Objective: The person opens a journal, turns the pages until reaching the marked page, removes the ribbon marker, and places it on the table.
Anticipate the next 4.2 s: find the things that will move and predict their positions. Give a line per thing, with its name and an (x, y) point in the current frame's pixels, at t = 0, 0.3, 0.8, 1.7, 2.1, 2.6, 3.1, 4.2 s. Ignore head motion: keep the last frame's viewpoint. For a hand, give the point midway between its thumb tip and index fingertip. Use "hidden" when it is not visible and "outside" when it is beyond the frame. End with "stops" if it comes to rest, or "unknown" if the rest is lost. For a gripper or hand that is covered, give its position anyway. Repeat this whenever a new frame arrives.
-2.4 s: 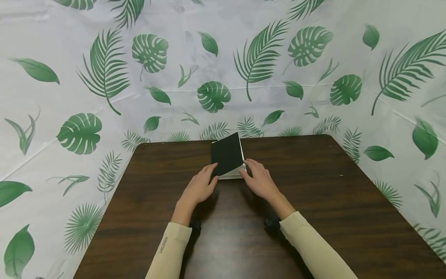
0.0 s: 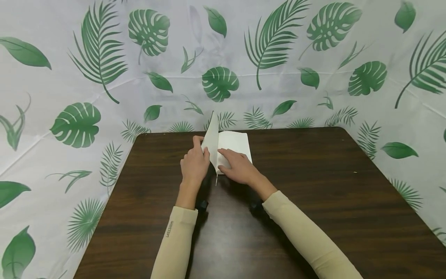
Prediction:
right hand: (220, 159) (227, 166) (233, 166) (241, 149) (225, 153) (216, 157) (226, 164) (239, 166)

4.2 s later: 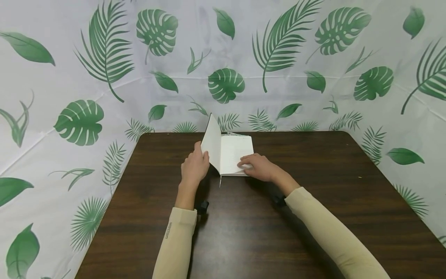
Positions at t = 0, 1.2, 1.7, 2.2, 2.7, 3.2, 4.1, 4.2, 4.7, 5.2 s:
right hand: (243, 168) (221, 159) (226, 162) (234, 167) (239, 170) (247, 146) (219, 161) (219, 161) (227, 165) (234, 172)

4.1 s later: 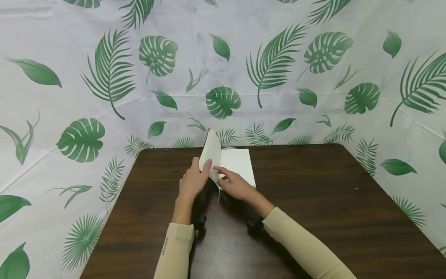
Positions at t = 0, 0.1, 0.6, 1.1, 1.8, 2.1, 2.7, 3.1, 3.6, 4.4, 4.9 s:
right hand: (217, 173) (217, 173) (225, 177) (232, 184) (237, 184) (239, 184) (247, 165) (240, 163) (222, 172) (227, 170) (235, 171)

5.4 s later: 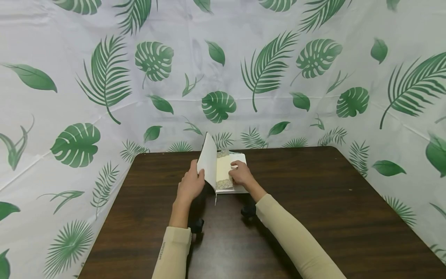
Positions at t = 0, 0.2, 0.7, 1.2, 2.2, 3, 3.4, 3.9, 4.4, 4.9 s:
cream bookmark with patterned ends and ribbon: (224, 170) (227, 167) (248, 162) (258, 165) stops
right hand: (233, 168) (236, 164) (257, 159) (269, 163) (233, 170) (224, 185) (228, 187) (231, 187) (234, 186) (238, 177)

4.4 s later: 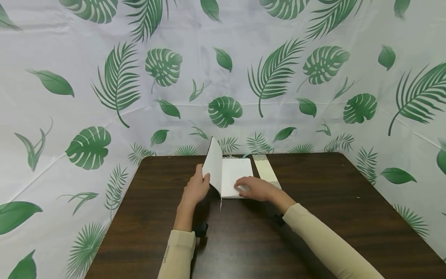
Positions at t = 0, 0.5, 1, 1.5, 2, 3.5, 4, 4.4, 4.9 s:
right hand: (240, 190) (244, 181) (237, 171) (223, 178) (226, 186) (242, 188) (245, 168) (225, 182) (223, 185)

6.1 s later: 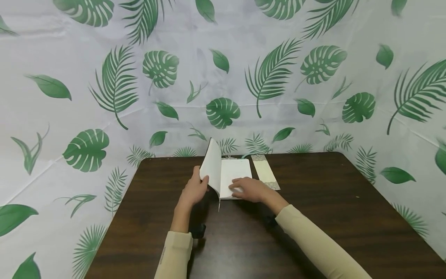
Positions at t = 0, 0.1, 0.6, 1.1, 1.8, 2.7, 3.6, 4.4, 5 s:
right hand: (233, 192) (234, 192) (241, 191) (248, 176) (233, 171) (218, 181) (228, 192) (234, 193) (236, 194)

